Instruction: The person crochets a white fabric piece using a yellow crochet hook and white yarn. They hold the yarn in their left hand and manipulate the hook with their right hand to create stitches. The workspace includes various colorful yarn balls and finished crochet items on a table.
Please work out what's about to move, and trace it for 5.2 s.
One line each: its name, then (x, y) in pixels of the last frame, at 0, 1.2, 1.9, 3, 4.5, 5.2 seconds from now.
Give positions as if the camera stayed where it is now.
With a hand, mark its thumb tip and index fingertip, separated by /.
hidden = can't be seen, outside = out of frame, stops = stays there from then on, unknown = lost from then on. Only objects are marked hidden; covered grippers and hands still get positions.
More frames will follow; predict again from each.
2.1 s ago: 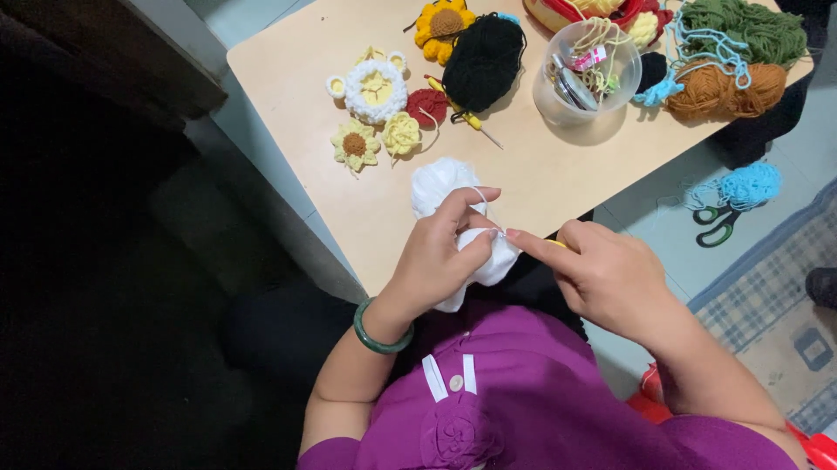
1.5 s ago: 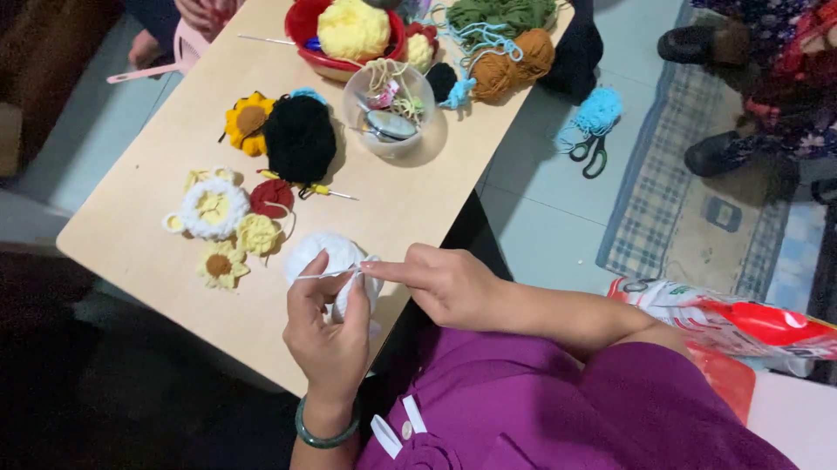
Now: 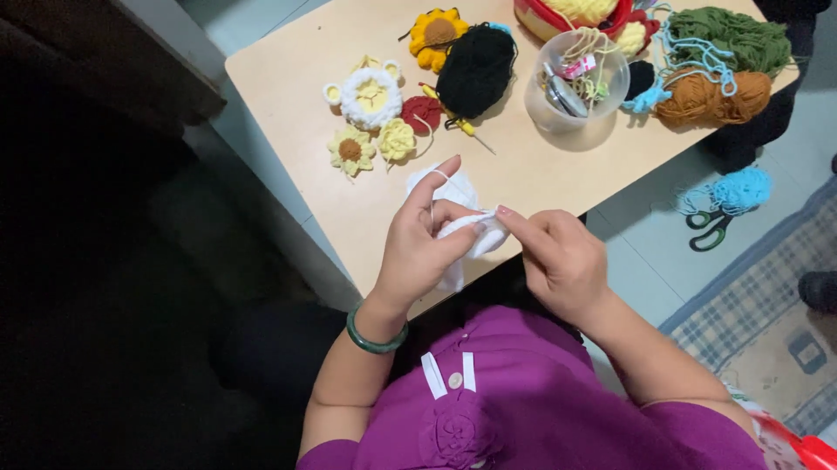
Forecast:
white crocheted fabric piece: (473, 243) (478, 258) (492, 263) (492, 232) (492, 233) (487, 248)
left hand: (479, 227)/(455, 161) (487, 243)/(498, 184) (504, 243)/(515, 205) (499, 225)/(505, 188) (496, 227)/(505, 196) (500, 232)/(483, 169)
right hand: (524, 231)/(500, 212) (535, 240)/(524, 233) (539, 251)/(521, 230) (547, 242)/(513, 218) (557, 243)/(516, 221) (536, 233)/(522, 221)

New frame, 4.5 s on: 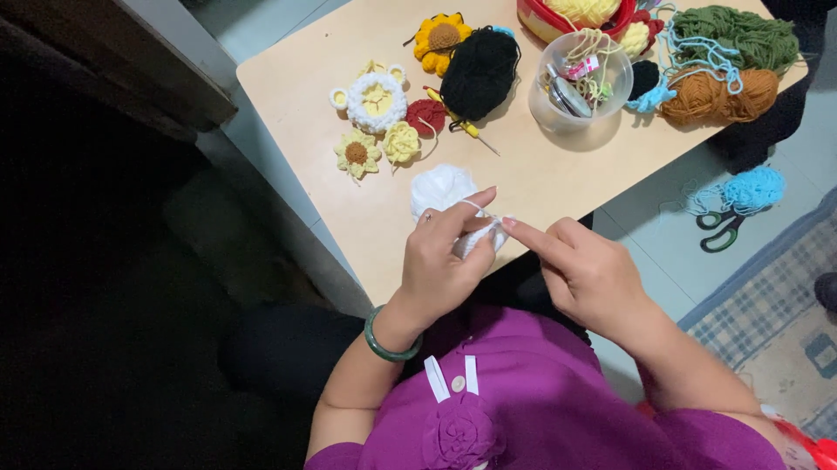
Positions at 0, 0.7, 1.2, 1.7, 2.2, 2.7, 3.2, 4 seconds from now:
white crocheted fabric piece: (483, 239) (480, 253) (491, 242) (487, 256) (481, 260) (479, 271) (479, 275) (475, 280)
left hand: (487, 232)/(494, 202) (493, 237)/(474, 174) (485, 231)/(488, 178) (499, 242)/(499, 178) (489, 251)/(496, 185) (487, 257)/(506, 201) (494, 258)/(513, 207) (491, 261)/(520, 212)
right hand: (550, 246)/(508, 225) (530, 236)/(513, 225) (540, 248)/(521, 217) (524, 240)/(518, 213) (535, 240)/(523, 232) (548, 259)/(535, 250) (533, 258)/(518, 243) (541, 252)/(527, 242)

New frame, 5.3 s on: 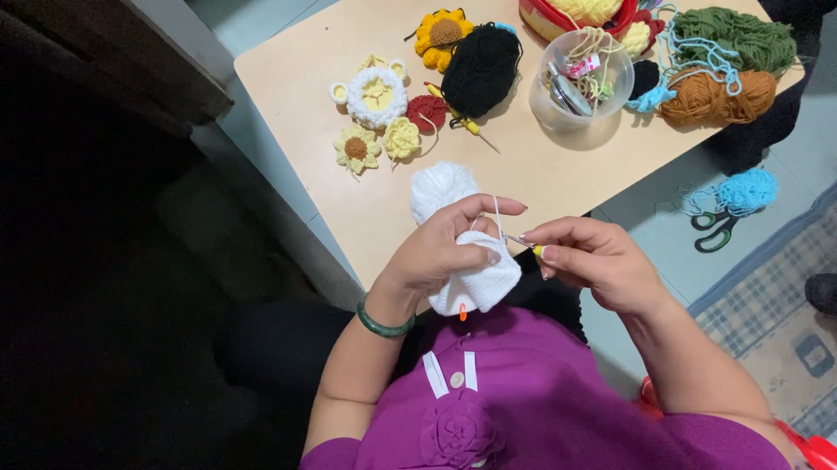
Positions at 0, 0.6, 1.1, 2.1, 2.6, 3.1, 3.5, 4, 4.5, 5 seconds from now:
white crocheted fabric piece: (479, 275) (494, 252) (490, 256) (488, 259) (496, 213) (488, 242) (490, 242) (491, 239) (485, 258) (478, 261)
yellow crochet hook: (536, 248) (530, 235) (530, 235) (527, 225) (525, 220) (522, 226) (520, 230) (517, 236) (509, 227) (518, 230)
left hand: (495, 263)/(519, 210) (498, 234)/(499, 182) (493, 231)/(493, 178) (488, 231)/(484, 175) (495, 218)/(479, 180) (490, 231)/(457, 158) (483, 221)/(474, 152) (498, 239)/(503, 171) (504, 251)/(492, 166) (492, 249)/(490, 170)
right hand: (547, 254)/(529, 242) (538, 241)/(516, 219) (536, 240)/(519, 216) (559, 244)/(513, 232) (528, 228)/(506, 195) (538, 231)/(518, 218) (550, 236)/(522, 224) (523, 242)/(499, 212) (519, 241)/(506, 223) (537, 236)/(523, 230)

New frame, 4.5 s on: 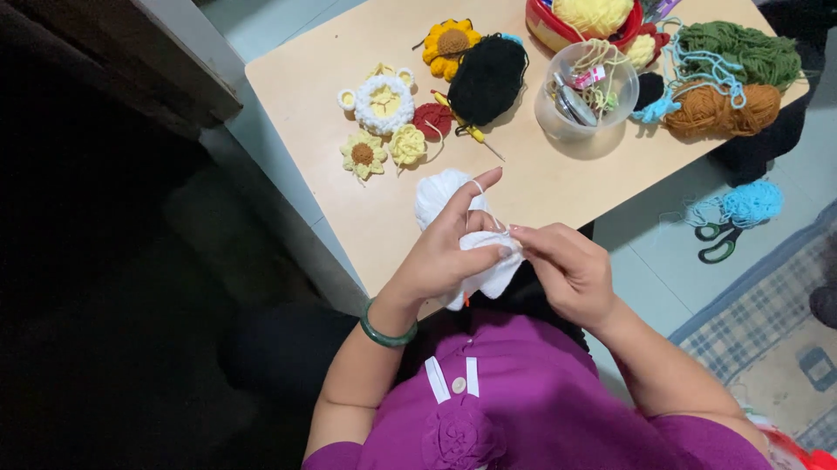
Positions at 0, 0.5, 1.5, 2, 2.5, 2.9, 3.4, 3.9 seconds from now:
white crocheted fabric piece: (488, 265) (482, 268) (499, 269) (488, 278) (497, 236) (511, 222) (495, 260) (503, 242)
yellow crochet hook: (513, 235) (522, 238) (536, 249) hidden hidden hidden hidden (545, 248)
left hand: (507, 259)/(497, 175) (495, 256)/(494, 178) (506, 250)/(507, 191) (491, 243)/(496, 201) (502, 233)/(506, 185) (514, 230)/(515, 194) (509, 247)/(494, 178) (492, 228)/(497, 164)
right hand: (522, 249)/(509, 231) (540, 245)/(527, 238) (545, 253)/(524, 234) (554, 251)/(521, 242) (556, 248)/(518, 229) (539, 242)/(519, 215) (533, 245)/(525, 229) (550, 253)/(530, 233)

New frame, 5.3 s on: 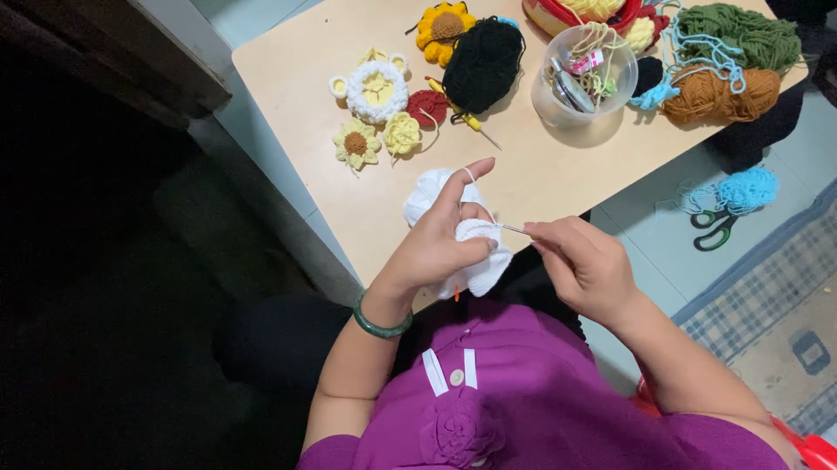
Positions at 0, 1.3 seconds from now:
white crocheted fabric piece: (479, 261) (496, 259)
left hand: (490, 248)/(490, 164) (505, 237)/(505, 182)

